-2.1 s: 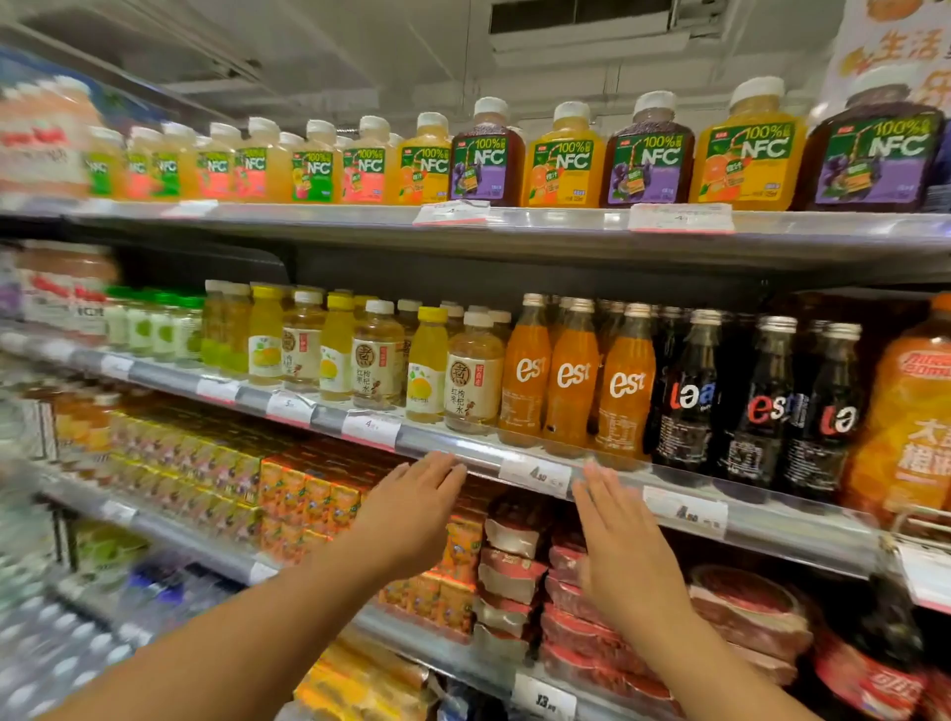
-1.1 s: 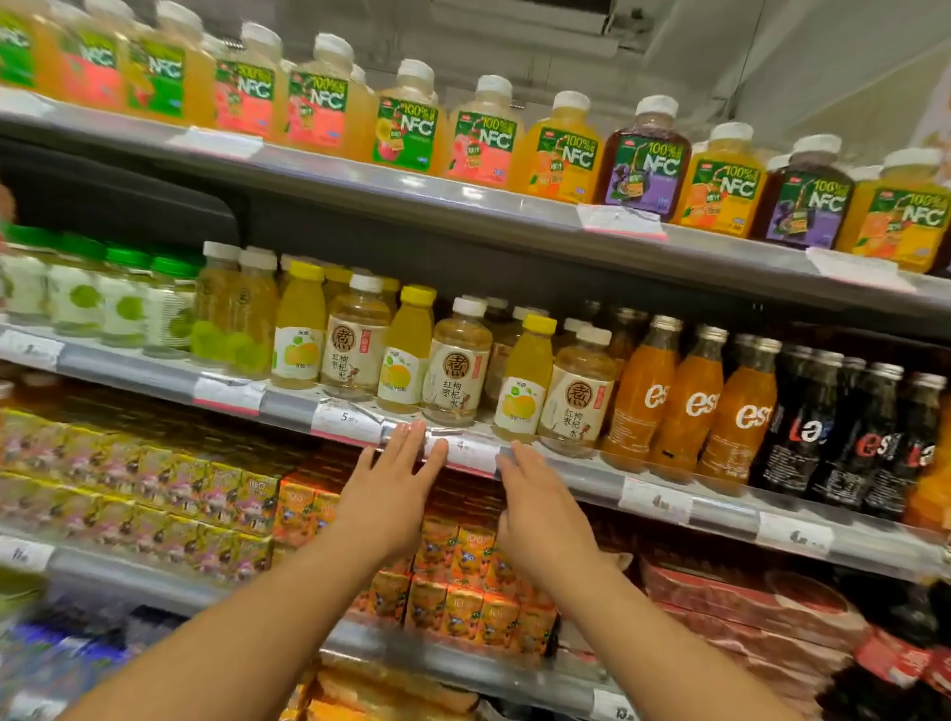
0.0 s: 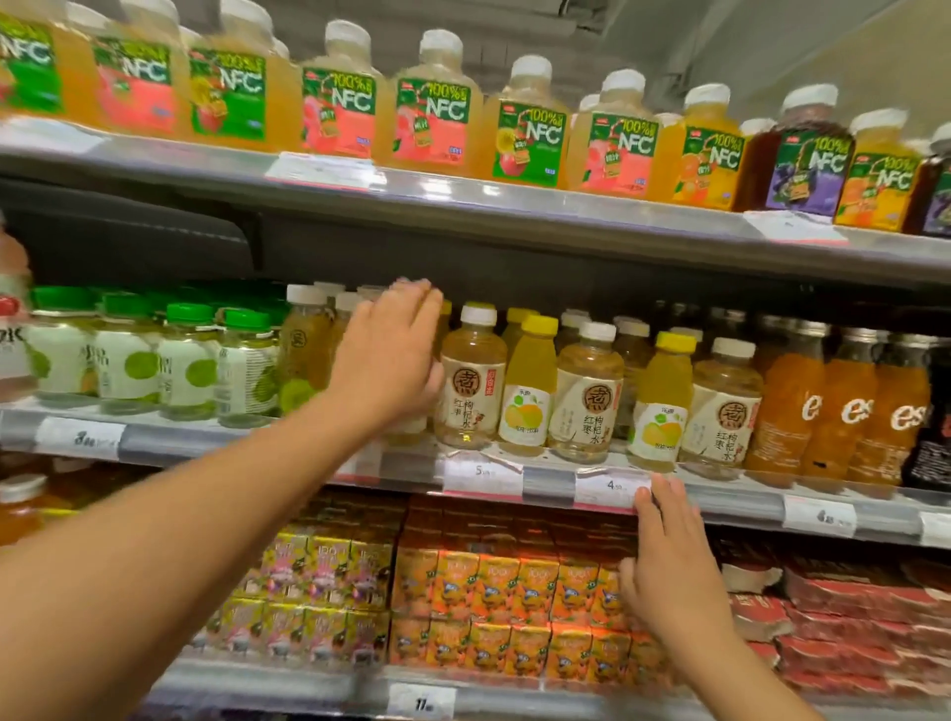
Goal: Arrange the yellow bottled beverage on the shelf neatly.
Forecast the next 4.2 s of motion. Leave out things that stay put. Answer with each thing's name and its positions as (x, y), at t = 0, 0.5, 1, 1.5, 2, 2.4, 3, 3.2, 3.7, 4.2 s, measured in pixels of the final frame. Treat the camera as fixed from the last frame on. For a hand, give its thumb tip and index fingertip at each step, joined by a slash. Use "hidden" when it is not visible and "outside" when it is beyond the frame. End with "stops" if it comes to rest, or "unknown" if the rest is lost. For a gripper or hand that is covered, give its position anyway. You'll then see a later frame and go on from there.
white-capped tea bottle with cream label: (471, 379) (471, 379) (471, 379) (481, 391) (488, 392) (471, 359) (317, 459) (321, 465) (367, 475) (536, 505)
yellow-capped lemon drink bottle: (663, 401) (663, 401) (663, 401) (663, 401) (664, 401) (613, 319) (467, 382) (470, 384) (476, 362) (476, 362)
left hand: (436, 360)/(432, 290) (433, 344)/(420, 280) (512, 349)/(497, 303) (511, 332)/(501, 305) (526, 337)/(511, 311) (499, 277)/(480, 249) (355, 362)/(338, 335) (357, 371)/(341, 345) (399, 386)/(378, 362) (575, 410)/(534, 367)
right hand: (629, 550)/(639, 480) (640, 578)/(640, 506) (641, 581)/(642, 505) (684, 324)/(690, 287) (645, 350)/(661, 323) (600, 246)/(618, 224) (446, 321)/(466, 298) (453, 321)/(475, 297) (450, 322)/(474, 280) (513, 502)/(514, 427)

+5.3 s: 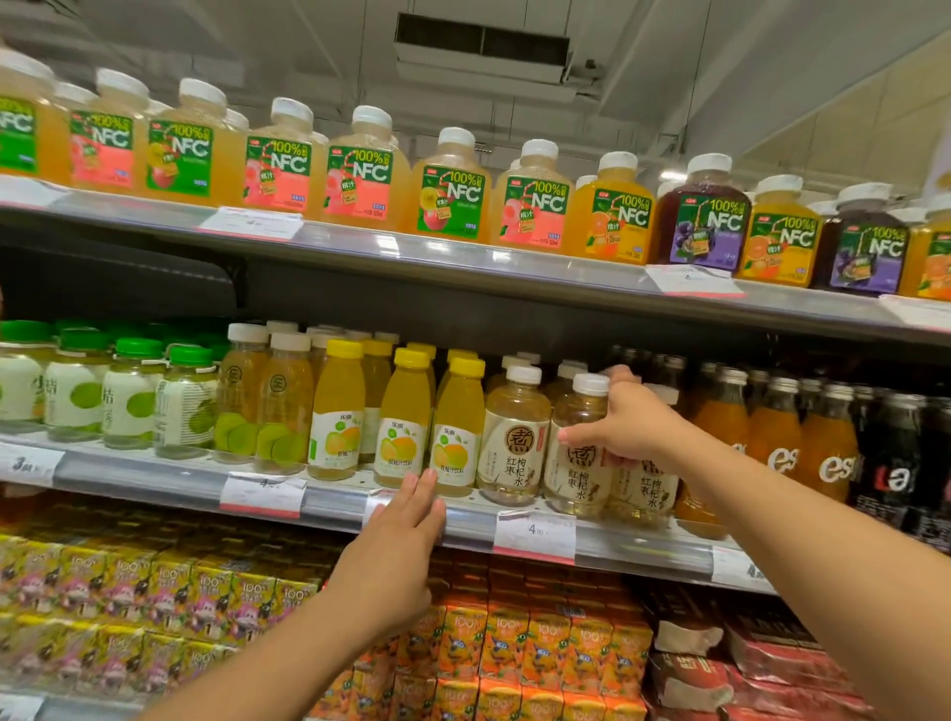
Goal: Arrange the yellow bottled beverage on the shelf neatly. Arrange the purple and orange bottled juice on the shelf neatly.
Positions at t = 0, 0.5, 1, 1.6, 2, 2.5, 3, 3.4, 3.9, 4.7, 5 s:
orange NFC juice bottle: (932, 253) (932, 253) (932, 253) (932, 253) (932, 253) (932, 253) (932, 253) (932, 253) (942, 257) outside outside
left hand: (414, 567)/(446, 480) (414, 571)/(451, 480) (453, 484)/(485, 439) (544, 340)/(558, 257) (647, 334)/(688, 251) (664, 342)/(679, 267) (744, 358)/(761, 283) (736, 337)/(742, 297) (735, 344)/(744, 297) (746, 179)/(716, 151) (756, 157)/(742, 138)
right hand: (556, 434)/(597, 373) (558, 434)/(600, 369) (646, 415)/(656, 353) (745, 345)/(752, 273) (764, 358)/(766, 274) (876, 387)/(887, 297) (895, 377)/(885, 302) outside outside outside outside

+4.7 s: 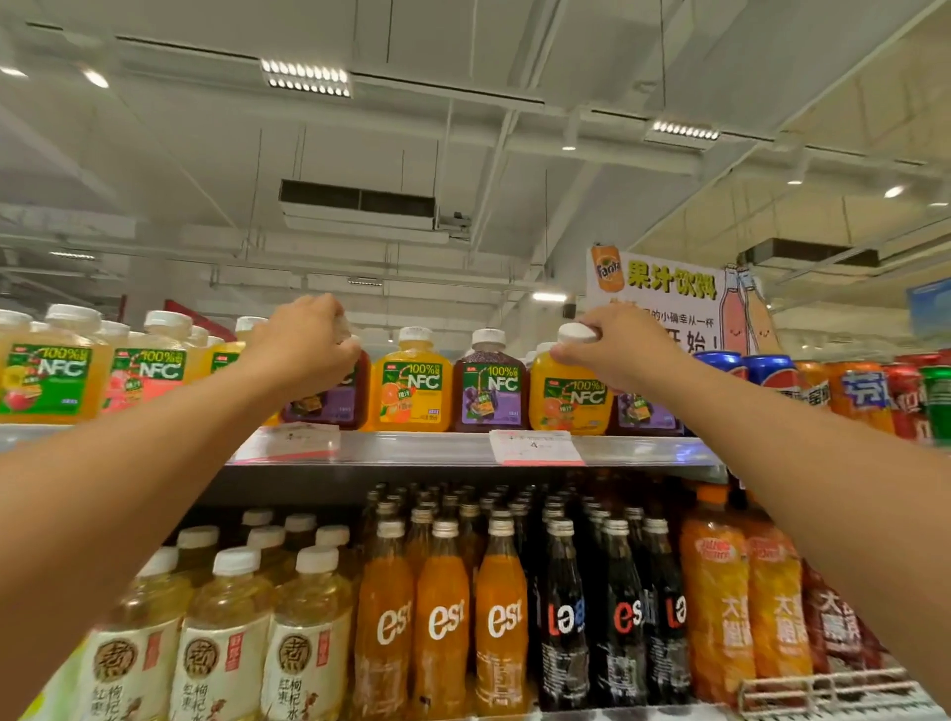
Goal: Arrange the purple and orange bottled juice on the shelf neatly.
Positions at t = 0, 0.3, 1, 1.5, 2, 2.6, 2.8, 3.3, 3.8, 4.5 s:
purple NFC grape juice bottle: (327, 385) (326, 375) (158, 357) (20, 404) (145, 421) (460, 420) (580, 360) (567, 385) stops
orange NFC juice bottle: (571, 387) (574, 384) (405, 358) (341, 380) (319, 385) (331, 375) stops
left hand: (355, 336)/(339, 311) (345, 319)/(329, 305) (187, 275)/(172, 275) (74, 305)/(66, 303) (201, 338)/(176, 329) (433, 356)/(420, 318) (421, 466)/(427, 423) (405, 462)/(425, 439) (404, 468)/(422, 433) (323, 537)/(356, 443)
right hand: (549, 346)/(569, 345) (548, 352)/(567, 337) (377, 286)/(406, 296) (298, 331)/(343, 338) (301, 338)/(308, 323) (438, 420)/(448, 373) (563, 360)/(574, 316) (549, 378)/(568, 368) (536, 418)/(565, 361) (402, 521)/(388, 444)

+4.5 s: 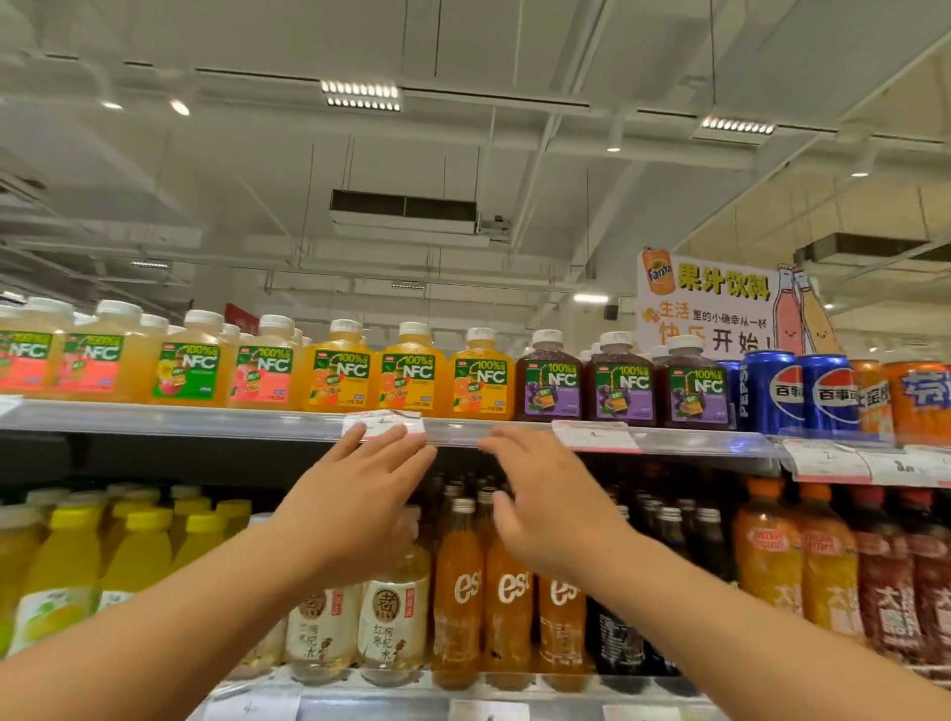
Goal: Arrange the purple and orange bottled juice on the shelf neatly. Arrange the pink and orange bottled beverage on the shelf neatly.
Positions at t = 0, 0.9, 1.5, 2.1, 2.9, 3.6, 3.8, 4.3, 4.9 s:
NFC juice bottle with green label: (190, 360) (190, 360) (190, 360) (190, 360) (190, 360) (190, 360) (193, 362) (11, 311) outside
left hand: (420, 501)/(445, 425) (34, 495)/(47, 402) outside outside outside outside outside outside outside
right hand: (487, 490)/(472, 427) (287, 516)/(308, 431) (42, 492)/(46, 402) (38, 497)/(62, 420) (17, 491)/(39, 406) (162, 319)/(214, 280) (171, 320)/(218, 315) (4, 253)/(30, 250) outside

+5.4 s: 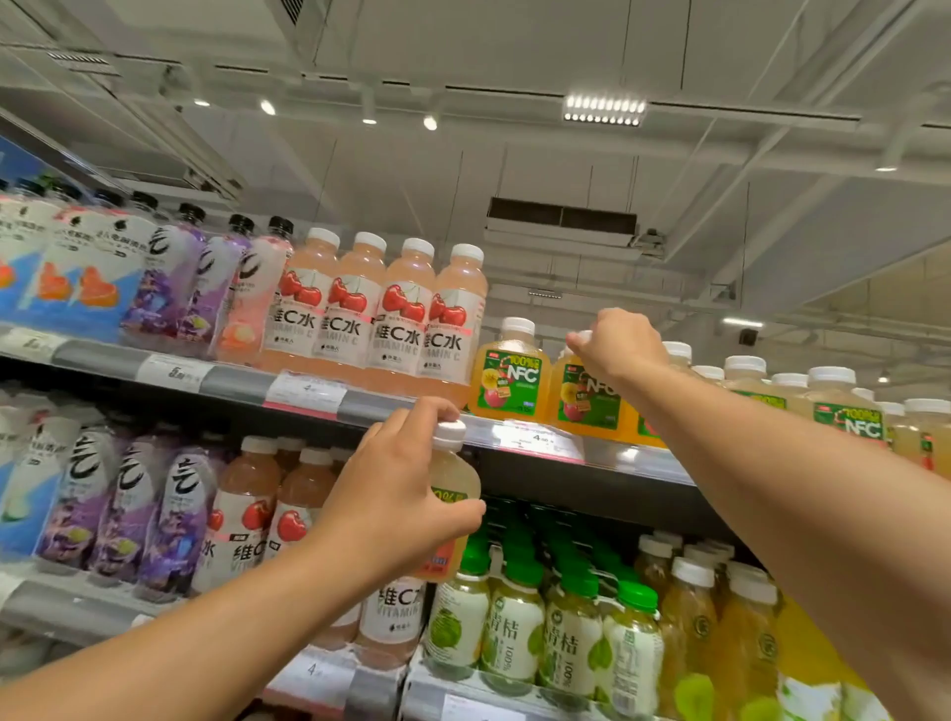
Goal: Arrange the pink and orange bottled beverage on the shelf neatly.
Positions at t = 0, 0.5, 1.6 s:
NFC juice bottle with pink label: (441, 502) (788, 531) outside
left hand: (487, 500)/(468, 413) (812, 540)/(787, 416) (828, 563)/(844, 479)
right hand: (571, 332)/(595, 342) (775, 515)/(772, 511) (906, 452)/(931, 450)

